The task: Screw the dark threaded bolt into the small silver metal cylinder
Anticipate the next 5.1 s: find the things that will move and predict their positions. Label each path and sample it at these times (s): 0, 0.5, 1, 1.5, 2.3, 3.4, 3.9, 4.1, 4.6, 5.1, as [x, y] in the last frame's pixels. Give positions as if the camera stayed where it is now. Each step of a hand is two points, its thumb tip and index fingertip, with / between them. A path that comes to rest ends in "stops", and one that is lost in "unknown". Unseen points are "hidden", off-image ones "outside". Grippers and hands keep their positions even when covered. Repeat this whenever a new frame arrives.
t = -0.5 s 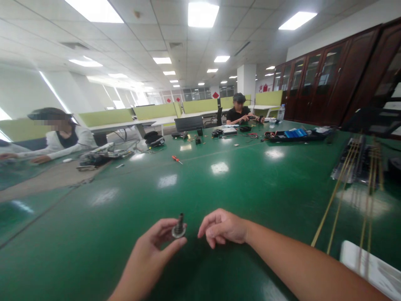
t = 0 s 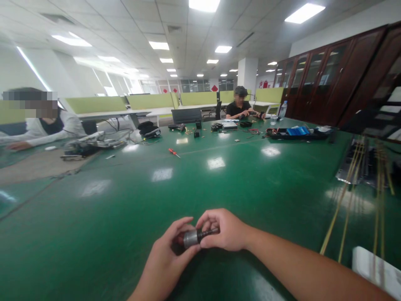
left hand: [196, 243]/[193, 222] [196, 244]/[191, 223] [197, 244]/[193, 225] [197, 245]/[195, 225] [197, 246]/[195, 225] [198, 246]/[197, 233] stops
right hand: [201, 251]/[197, 230] [204, 245]/[202, 234] [202, 243]/[203, 235] [202, 245]/[203, 236] [204, 246]/[203, 236] [204, 246]/[206, 238] [204, 245]/[208, 238] [204, 243]/[208, 237] [206, 242]/[210, 237] [207, 241]/[210, 237]

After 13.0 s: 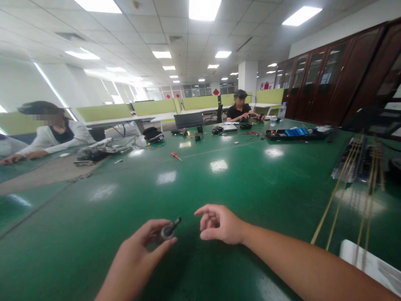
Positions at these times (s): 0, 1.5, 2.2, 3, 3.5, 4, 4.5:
silver metal cylinder with dark threaded shaft: [169, 230] [192, 228] [192, 224] [193, 228] stops
left hand: [173, 240]/[168, 228] [193, 234]/[194, 219] [194, 229]/[194, 219] [196, 232]/[197, 224] stops
right hand: [200, 242]/[194, 217] [201, 233]/[198, 227] [200, 233]/[199, 223] [203, 234]/[200, 229] [202, 233]/[200, 232] stops

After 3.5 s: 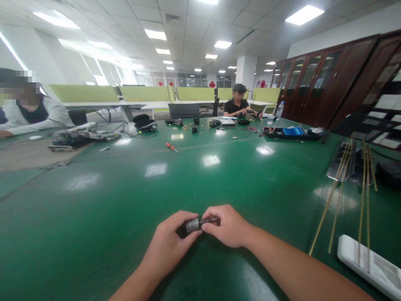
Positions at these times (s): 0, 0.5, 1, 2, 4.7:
right hand: [205, 229]/[202, 227] [205, 229]/[203, 227] [204, 227]/[204, 226] [209, 220]/[209, 222] [212, 201]/[216, 221]

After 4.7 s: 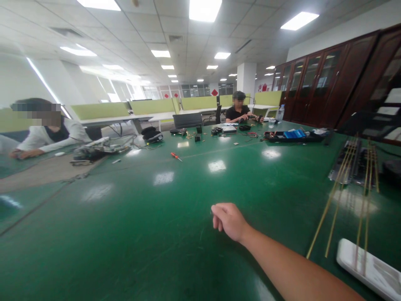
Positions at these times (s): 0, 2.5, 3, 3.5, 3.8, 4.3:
silver metal cylinder with dark threaded shaft: hidden hidden hidden hidden [186, 229] [191, 235]
right hand: [211, 207]/[215, 226] [201, 222]/[205, 229] [201, 224]/[205, 229] [208, 230]/[205, 217] [211, 232]/[204, 211] [201, 245]/[197, 229]

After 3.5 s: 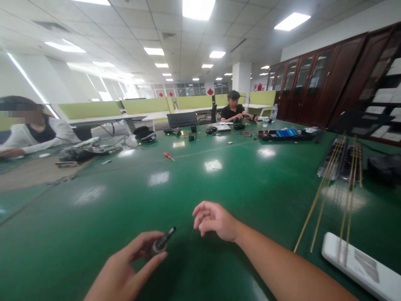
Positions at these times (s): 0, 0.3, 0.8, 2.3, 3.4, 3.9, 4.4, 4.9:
silver metal cylinder with dark threaded shaft: hidden [176, 229] [181, 236] stops
right hand: [198, 230]/[196, 217] [202, 232]/[195, 211] [191, 245]/[187, 229] [192, 241]/[191, 238] [192, 240]/[192, 237] stops

